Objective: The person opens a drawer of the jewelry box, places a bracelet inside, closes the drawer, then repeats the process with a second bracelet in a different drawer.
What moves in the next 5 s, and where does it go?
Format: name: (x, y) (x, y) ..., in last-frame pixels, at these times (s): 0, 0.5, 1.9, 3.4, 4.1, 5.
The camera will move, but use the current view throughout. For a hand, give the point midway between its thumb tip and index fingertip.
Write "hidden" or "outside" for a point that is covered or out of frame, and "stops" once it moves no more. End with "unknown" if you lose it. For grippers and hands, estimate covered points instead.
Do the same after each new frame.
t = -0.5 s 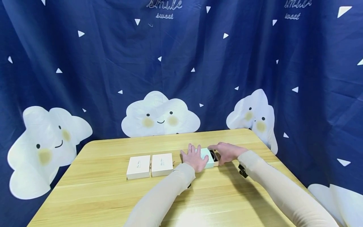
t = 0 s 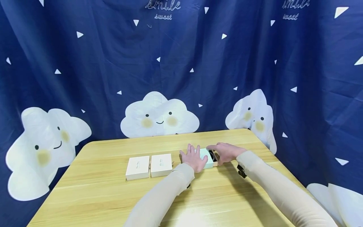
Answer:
right hand: (212, 157) (211, 157) (208, 158) (207, 157) (205, 157) (199, 157)

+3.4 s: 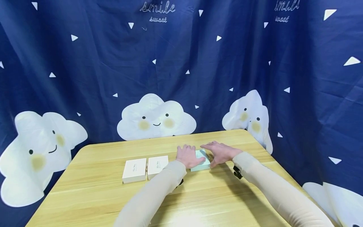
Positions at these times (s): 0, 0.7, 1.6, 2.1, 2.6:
mint green jewelry box: (200, 160) (200, 160) (194, 160) (186, 162) hidden
left hand: (199, 154) (197, 159) (190, 158) (183, 159) unknown
right hand: (204, 158) (202, 158) (196, 158) (189, 159) unknown

